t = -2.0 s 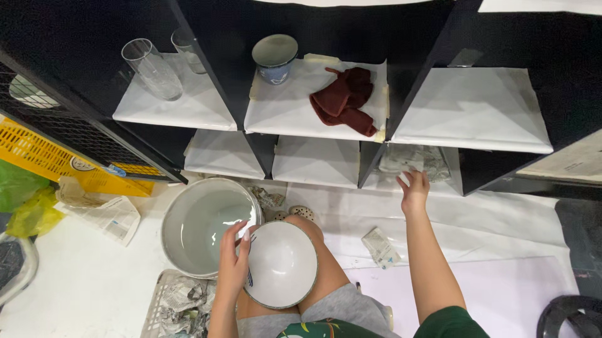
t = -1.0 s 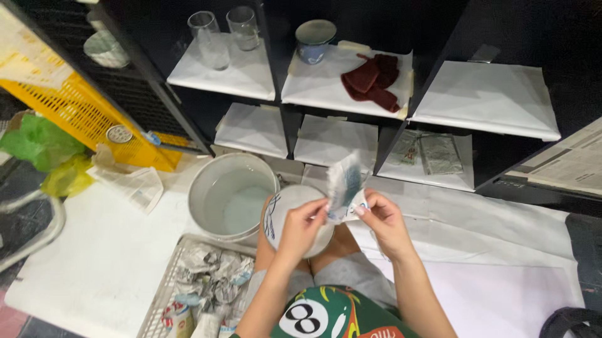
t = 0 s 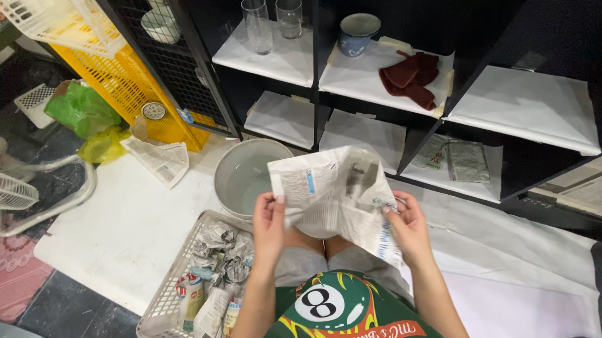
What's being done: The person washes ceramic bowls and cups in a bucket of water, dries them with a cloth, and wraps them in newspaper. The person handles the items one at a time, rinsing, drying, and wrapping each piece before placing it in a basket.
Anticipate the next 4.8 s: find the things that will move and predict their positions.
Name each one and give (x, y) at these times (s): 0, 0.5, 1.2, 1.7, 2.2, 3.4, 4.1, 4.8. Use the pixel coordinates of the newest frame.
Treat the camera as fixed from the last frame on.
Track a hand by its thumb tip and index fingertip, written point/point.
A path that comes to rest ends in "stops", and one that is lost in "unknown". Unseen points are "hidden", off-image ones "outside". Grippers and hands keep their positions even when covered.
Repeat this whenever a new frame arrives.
white ceramic bowl with blue pattern: (318, 225) hidden hidden hidden (324, 210) (329, 206) (318, 212) (317, 212)
newspaper sheet with photo and blue headline: (335, 197) (326, 216) (327, 210) (321, 212) (325, 203) (330, 202) (320, 203) (322, 203)
left hand: (281, 199)/(283, 195) (268, 201)/(268, 198) (266, 199)/(263, 194) (284, 205)/(282, 193) (292, 201)/(291, 186) (290, 195)/(294, 182) (302, 206)/(280, 184) (321, 201)/(322, 194)
right hand: (386, 210)/(390, 193) (380, 209)/(382, 203) (386, 198)/(383, 200) (360, 202)/(364, 191) (361, 201)/(356, 197) (360, 198)/(360, 198) (339, 213)/(345, 188) (328, 226)/(326, 192)

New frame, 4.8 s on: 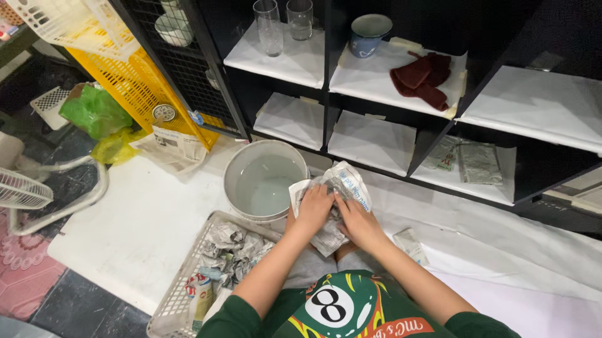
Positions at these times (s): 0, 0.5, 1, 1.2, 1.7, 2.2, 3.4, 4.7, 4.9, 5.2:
newspaper sheet with photo and blue headline: (331, 203) (335, 209) (339, 198) (343, 200) (363, 193) (365, 190) (331, 200) (330, 210) (329, 208) (327, 201)
newspaper sheet with black headline: (443, 154) (443, 154) (443, 154) (443, 154) (443, 154) (450, 155) (473, 162) (413, 175) (413, 180) (406, 178)
left hand: (331, 201)/(332, 194) (322, 214)/(323, 213) (336, 230)/(331, 201) (327, 222)/(326, 208) (333, 230)/(328, 210) (327, 230)/(333, 216) (326, 225)/(324, 215) (337, 216)/(339, 202) (336, 215)/(340, 205) (354, 214)/(339, 200)
right hand: (338, 226)/(336, 193) (335, 219)/(335, 202) (326, 206)/(338, 188) (331, 209)/(330, 191) (447, 177)/(445, 177) (438, 169)/(446, 169) (503, 195)/(506, 184) (469, 202)/(467, 193) (467, 201)/(464, 191) (458, 197)/(456, 189)

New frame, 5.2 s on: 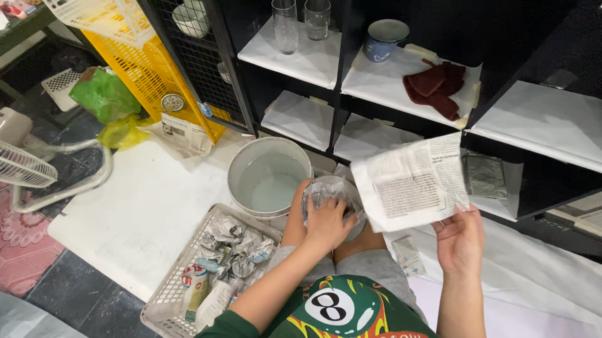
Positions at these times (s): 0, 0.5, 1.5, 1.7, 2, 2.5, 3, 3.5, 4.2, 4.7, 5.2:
white ceramic bowl with blue pattern: (334, 209) (337, 215) (337, 215) (337, 215) (337, 215) (337, 215) (334, 215) (330, 224) (344, 223) (340, 216) (335, 210)
newspaper sheet with photo and blue headline: (331, 201) (320, 207) (320, 207) (320, 207) (320, 207) (320, 207) (327, 219) (325, 230) (348, 228) (346, 214) (348, 195)
newspaper sheet with black headline: (412, 183) (377, 165) (362, 143) (357, 136) (370, 148) (341, 189) (339, 202) (333, 207) (333, 213) (327, 205) (323, 203)
left hand: (356, 217)/(342, 202) (340, 189)/(349, 164) (316, 189)/(325, 171) (314, 176)/(327, 148) (326, 151)/(341, 130) (310, 216)/(305, 207) (321, 210)/(310, 176) (316, 206)/(303, 194) (328, 214)/(314, 183) (317, 203)/(313, 186) (298, 203)/(286, 186)
right hand: (462, 207)/(460, 198) (429, 202)/(430, 200) (395, 186)/(388, 179) (398, 184)/(391, 176) (398, 190)/(388, 182) (379, 188)/(384, 178) (368, 204)/(351, 182) (337, 213)/(345, 191) (347, 193)/(335, 184) (339, 190)/(337, 183) (329, 189)/(327, 184)

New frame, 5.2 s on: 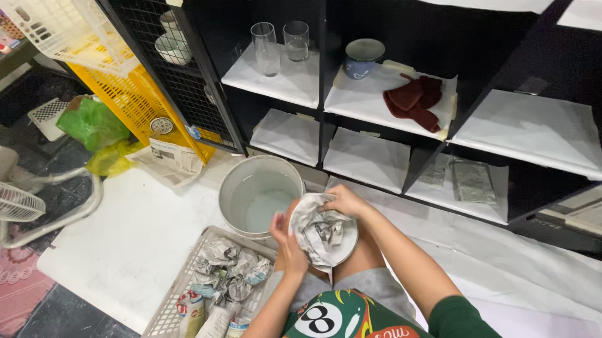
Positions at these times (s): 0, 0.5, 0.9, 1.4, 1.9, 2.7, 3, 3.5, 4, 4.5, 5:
white ceramic bowl with blue pattern: (325, 234) (335, 210) (326, 213) (327, 208) (331, 193) (333, 192) (331, 193) (324, 200) (320, 210) (316, 200) (311, 196)
newspaper sheet with photo and blue headline: (330, 233) (334, 187) (324, 186) (329, 167) (362, 135) (369, 128) (362, 126) hidden hidden hidden hidden
newspaper sheet with black headline: (314, 226) (320, 218) (316, 223) (317, 225) (320, 210) (319, 211) (321, 211) (321, 245) (321, 245) (318, 244) (316, 241)
newspaper sheet with blue lettering: (435, 171) (435, 171) (435, 171) (435, 171) (435, 171) (463, 182) (453, 195) (308, 203) (321, 201) (321, 196) (317, 193)
left hand: (290, 226)/(277, 210) (306, 236)/(309, 227) (314, 240)/(333, 250) (331, 224)/(321, 186) (332, 220)/(332, 190) (332, 219)/(330, 188) (334, 218)/(331, 188) (319, 227)/(324, 215) (296, 209)/(300, 197) (313, 212)/(310, 204) (301, 196)/(311, 197)
right hand: (321, 209)/(318, 204) (325, 196)/(322, 188) (317, 203)/(311, 195) (318, 195)/(312, 185) (420, 204)/(418, 203) (462, 201)/(468, 202) (449, 213)/(456, 211) (336, 224)/(333, 213) (356, 215)/(346, 198) (347, 218)/(337, 201) (331, 214)/(334, 202)

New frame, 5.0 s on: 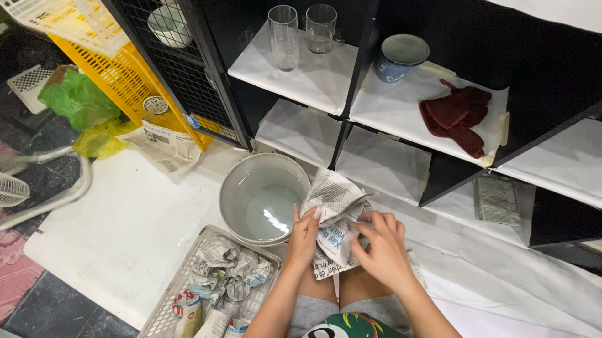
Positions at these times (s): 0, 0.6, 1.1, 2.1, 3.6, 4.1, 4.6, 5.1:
newspaper sheet with black headline: (330, 264) (328, 263) (337, 262) (339, 264) (332, 266) (336, 265) (317, 258) (310, 253)
newspaper sheet with blue lettering: (336, 214) (345, 212) (363, 209) (350, 213) (344, 217) (335, 214) (341, 217) (349, 229)
left hand: (316, 213)/(326, 212) (312, 214)/(315, 226) (321, 222)/(323, 229) (318, 221)/(321, 226) (331, 233)/(328, 225) (322, 230)/(297, 214) (318, 220)/(306, 198) (325, 220)/(335, 199)
right hand: (351, 241)/(354, 225) (366, 221)/(362, 213) (422, 212)/(412, 206) (384, 258)/(381, 249) (380, 216)/(377, 195) (351, 217)/(352, 202) (359, 222)/(349, 212) (358, 227)/(359, 210)

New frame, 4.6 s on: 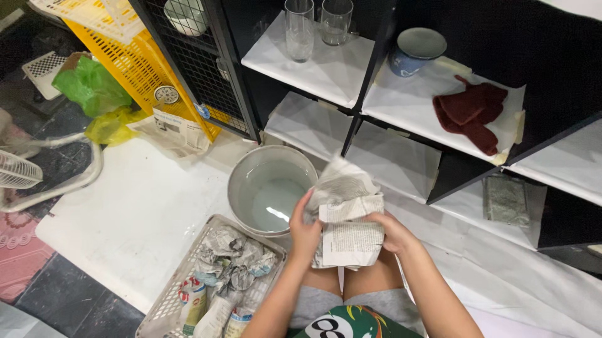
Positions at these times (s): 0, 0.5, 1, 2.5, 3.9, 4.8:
white ceramic bowl with blue pattern: (344, 223) (348, 230) (344, 231) (270, 234) (225, 271) (243, 277)
newspaper sheet with black headline: (322, 252) (315, 247) (325, 250) (243, 243) (208, 292) (227, 300)
newspaper sheet with blue lettering: (347, 212) (354, 224) (346, 227) (271, 231) (225, 266) (243, 272)
left hand: (324, 214)/(312, 191) (331, 214)/(342, 194) (330, 215)/(322, 184) (248, 249)/(239, 232) (216, 298)/(206, 290) (229, 303)/(215, 299)
right hand: (365, 218)/(354, 208) (363, 222)/(365, 206) (354, 209)/(355, 203) (285, 217)/(284, 211) (239, 258)/(247, 249) (268, 273)/(271, 274)

